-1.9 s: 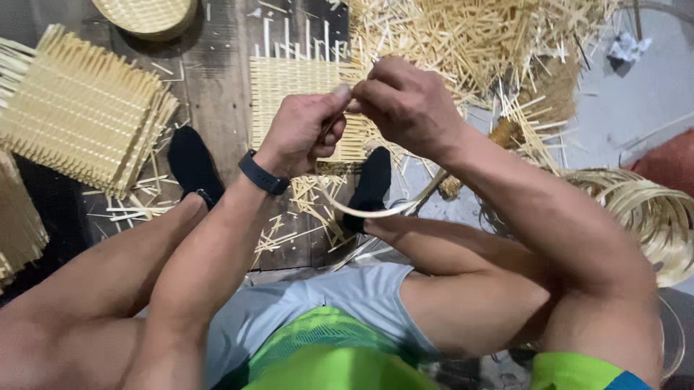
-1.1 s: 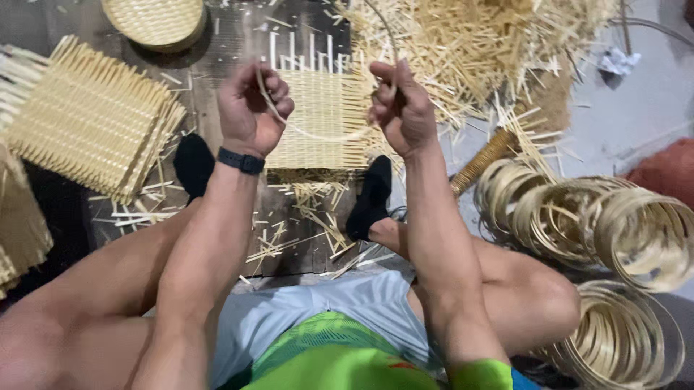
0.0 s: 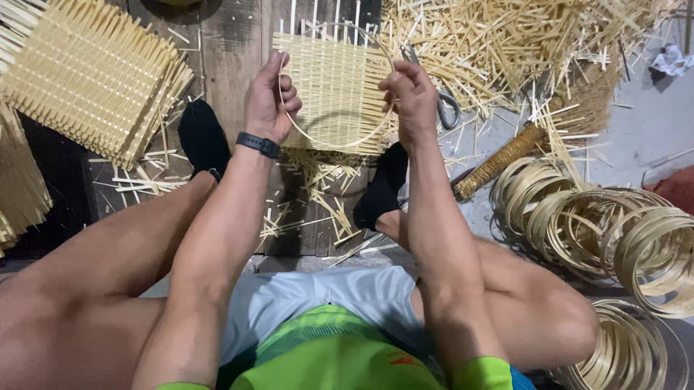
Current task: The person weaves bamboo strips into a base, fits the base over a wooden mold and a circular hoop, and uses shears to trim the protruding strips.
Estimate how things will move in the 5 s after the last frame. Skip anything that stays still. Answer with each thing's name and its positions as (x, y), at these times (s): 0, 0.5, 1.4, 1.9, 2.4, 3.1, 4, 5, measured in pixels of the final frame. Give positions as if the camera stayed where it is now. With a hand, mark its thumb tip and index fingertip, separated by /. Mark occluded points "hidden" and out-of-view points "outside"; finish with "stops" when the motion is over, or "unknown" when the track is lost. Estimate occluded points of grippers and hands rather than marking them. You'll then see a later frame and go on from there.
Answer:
thin bamboo hoop: (336, 85) (321, 105) (324, 106) (325, 107) (326, 110) (327, 100) (318, 117) (317, 111)
woven bamboo mat: (332, 94) (332, 94) (332, 94) (332, 94) (326, 93) (337, 77) (322, 101) (330, 101)
gray-handled shears: (432, 92) (432, 92) (432, 92) (432, 92) (432, 92) (432, 92) (432, 92) (410, 111)
left hand: (273, 53)/(287, 59) (281, 97)/(276, 90) (282, 102)/(276, 94) (285, 102)/(279, 94) (302, 73)/(294, 58) (325, 61)/(326, 58) (319, 64)/(309, 76) (350, 120)/(313, 77)
right hand: (395, 74)/(393, 64) (362, 104)/(365, 92) (365, 101)/(371, 94) (368, 104)/(371, 102) (315, 140)/(326, 102) (301, 154)/(304, 111) (340, 77)/(346, 94) (415, 145)/(425, 127)

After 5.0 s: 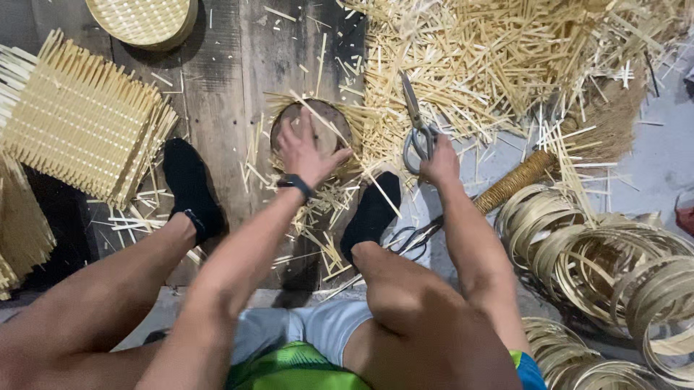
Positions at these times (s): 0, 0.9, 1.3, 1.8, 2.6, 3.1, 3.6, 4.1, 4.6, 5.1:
round wooden mold: (312, 136) (311, 129) (317, 129) (321, 132) (317, 132) (320, 133) (319, 135) (319, 125) (323, 130) (325, 129)
gray-handled shears: (419, 127) (368, 134) (374, 126) (373, 125) (383, 128) (376, 127) (382, 127) (381, 122) stops
left hand: (346, 146)/(305, 104) (342, 155)/(317, 110) (337, 165)/(331, 114) (327, 176)/(344, 126) (344, 157)/(322, 113) (337, 165)/(339, 131) (333, 170)/(343, 136) (347, 149)/(309, 103) (333, 163)/(338, 113) (343, 158)/(333, 105)
right hand: (426, 162)/(438, 142) (377, 155)/(398, 135) (382, 145)/(402, 126) (381, 145)/(404, 128) (394, 144)/(408, 132) (380, 144)/(404, 130) (391, 140)/(408, 128) (388, 142)/(412, 126) (388, 138)/(409, 113) (382, 139)/(403, 115)

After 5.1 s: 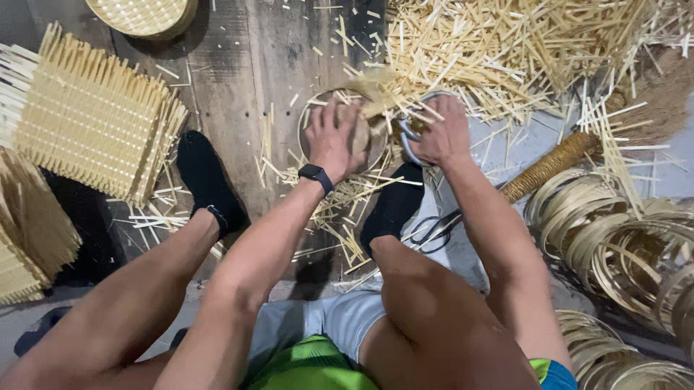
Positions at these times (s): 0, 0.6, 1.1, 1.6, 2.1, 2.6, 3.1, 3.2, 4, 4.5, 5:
thin bamboo hoop: (343, 132) (341, 138) (344, 141) (336, 131) (333, 135) (346, 143) (349, 141) (349, 143) (345, 127) (366, 124) (324, 110)
woven bamboo mat: hidden hidden hidden hidden hidden hidden hidden hidden hidden (363, 122) (324, 110)
round wooden mold: (344, 132) (343, 138) (344, 140) (338, 128) (343, 139) (343, 139) (349, 142) (349, 144) (345, 129) (374, 135) (401, 155)
gray-handled shears: (408, 117) (413, 135) (414, 126) (436, 167) (495, 94) (478, 107) stops
pile of bamboo scraps: (497, 54) (497, 54) (497, 54) (497, 54) (558, 47) stops
left hand: (363, 155)/(352, 99) (355, 169)/(362, 110) (344, 177)/(375, 130) (365, 149)/(327, 96) (326, 104)/(306, 76) (356, 99)/(345, 96) (308, 120)/(304, 126) (310, 135)/(307, 134) (333, 164)/(334, 159) (359, 154)/(347, 119) (280, 83)/(286, 87)
right hand: (405, 133)/(428, 107) (413, 134)/(431, 133) (416, 132)/(432, 123) (443, 180)/(453, 178) (479, 101)/(499, 112) (383, 134)/(385, 138) (386, 148)/(389, 147) (387, 149)/(387, 148) (378, 154)/(380, 159) (362, 144)/(392, 107) (426, 162)/(409, 139)

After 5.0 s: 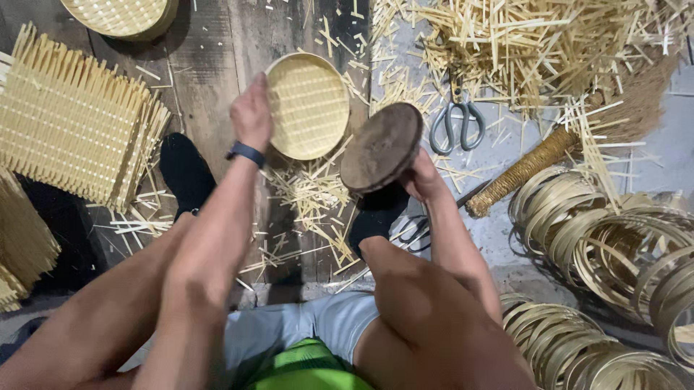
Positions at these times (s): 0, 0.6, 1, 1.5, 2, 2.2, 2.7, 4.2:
thin bamboo hoop: (305, 106) (294, 75) (142, 4) outside outside outside outside hidden
woven bamboo mat: (305, 106) (294, 75) (142, 4) outside outside outside outside hidden
round wooden mold: (382, 147) (361, 173) (370, 167) (373, 163) (335, 141) (311, 125) (298, 120) (298, 120)
left hand: (259, 78)/(265, 82) (322, 130)/(326, 107) (166, 45)/(167, 20) (158, 41)/(158, 15) (316, 123)/(310, 132) (283, 109)/(281, 108) outside (125, 151)/(91, 138)
right hand: (406, 156)/(389, 134) (385, 186)/(380, 151) (402, 169)/(388, 156) (407, 167)/(393, 156) (372, 145)/(358, 135) (367, 126)/(354, 130) (294, 47)/(281, 21) (412, 200)/(410, 190)

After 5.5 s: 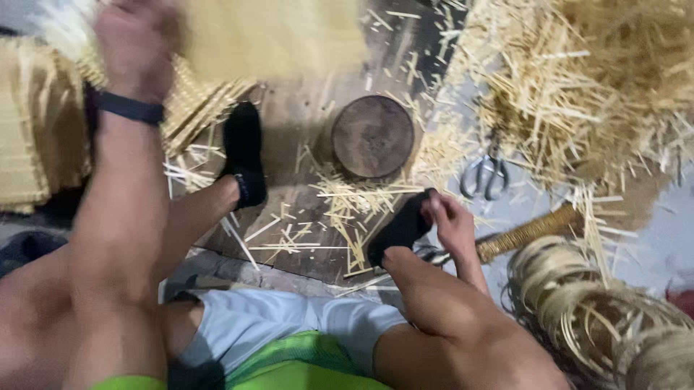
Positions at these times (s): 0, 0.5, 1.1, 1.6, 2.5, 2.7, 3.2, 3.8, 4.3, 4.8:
woven bamboo mat: hidden (381, 139) (383, 138) (390, 132) (379, 133) (379, 136) (384, 134) (390, 131) (400, 137) (400, 137)
bundle of bamboo hoops: hidden (667, 375) (667, 375) (667, 375) outside (692, 385) outside (552, 208) (561, 212) (561, 212)
thin bamboo hoop: hidden hidden hidden hidden hidden hidden hidden hidden (583, 186) (485, 198)
right hand: (435, 202)/(431, 195) (413, 160)/(415, 154) (412, 161)/(416, 154) (418, 158)/(424, 152) (596, 346)/(643, 362) (594, 348)/(621, 359) (659, 341)/(659, 334) (507, 229)/(520, 226) (585, 222)/(579, 221) (523, 190)/(549, 165)

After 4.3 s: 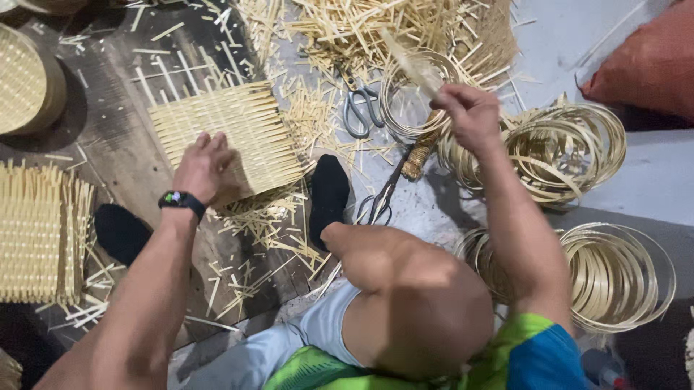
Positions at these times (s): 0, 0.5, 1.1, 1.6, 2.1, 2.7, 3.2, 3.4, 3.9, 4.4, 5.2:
woven bamboo mat: (226, 141) (226, 141) (226, 141) (226, 141) (226, 141) (226, 141) (226, 141) (226, 141) (226, 141) (226, 141) (233, 128)
thin bamboo hoop: (414, 67) (283, 162) (279, 225) (221, 157) (216, 138) (240, 143) (242, 140) (247, 141) (252, 140) (246, 143) (246, 138)
left hand: (244, 182)/(237, 141) (225, 122)/(243, 142) (139, 131)/(202, 183) (125, 123)/(150, 140) (127, 125)/(148, 145) (196, 155)/(189, 148) (201, 154)/(192, 145) (208, 155)/(200, 150) (213, 155)/(203, 152) (205, 159)/(195, 157) (224, 100)/(225, 98)
right hand: (438, 96)/(435, 98) (293, 135)/(287, 100) (210, 176)/(207, 163) (275, 91)/(264, 116) (279, 80)/(264, 106) (280, 124)/(282, 118) (282, 125)/(285, 118) (286, 121)/(289, 115) (290, 122)/(293, 118) (278, 125)/(284, 123) (238, 180)/(222, 145)

